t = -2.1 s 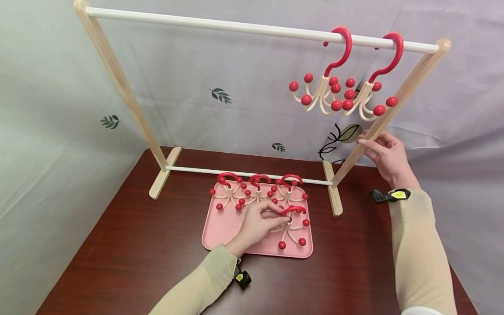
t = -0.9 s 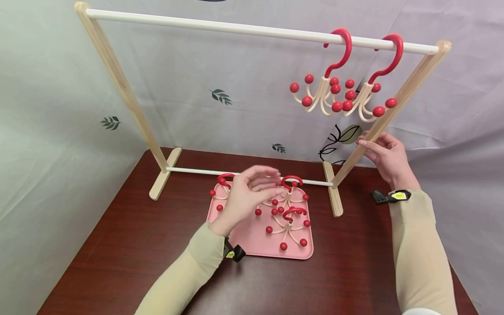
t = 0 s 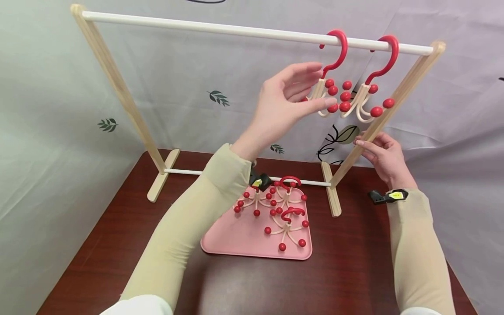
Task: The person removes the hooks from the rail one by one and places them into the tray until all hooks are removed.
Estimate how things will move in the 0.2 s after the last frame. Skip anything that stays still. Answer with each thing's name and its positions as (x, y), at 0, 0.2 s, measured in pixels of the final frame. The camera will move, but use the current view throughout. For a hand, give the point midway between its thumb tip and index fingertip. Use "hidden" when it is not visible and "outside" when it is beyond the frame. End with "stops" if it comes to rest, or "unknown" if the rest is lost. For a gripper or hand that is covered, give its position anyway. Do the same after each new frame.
left hand: (325, 80) (331, 70)

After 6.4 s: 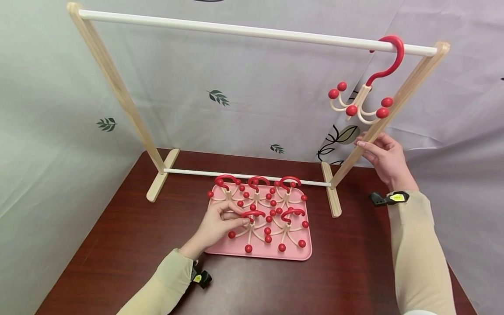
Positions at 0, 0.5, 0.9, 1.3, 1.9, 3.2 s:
left hand: (241, 220) (242, 220) (244, 206) (250, 171) (304, 125) (392, 71)

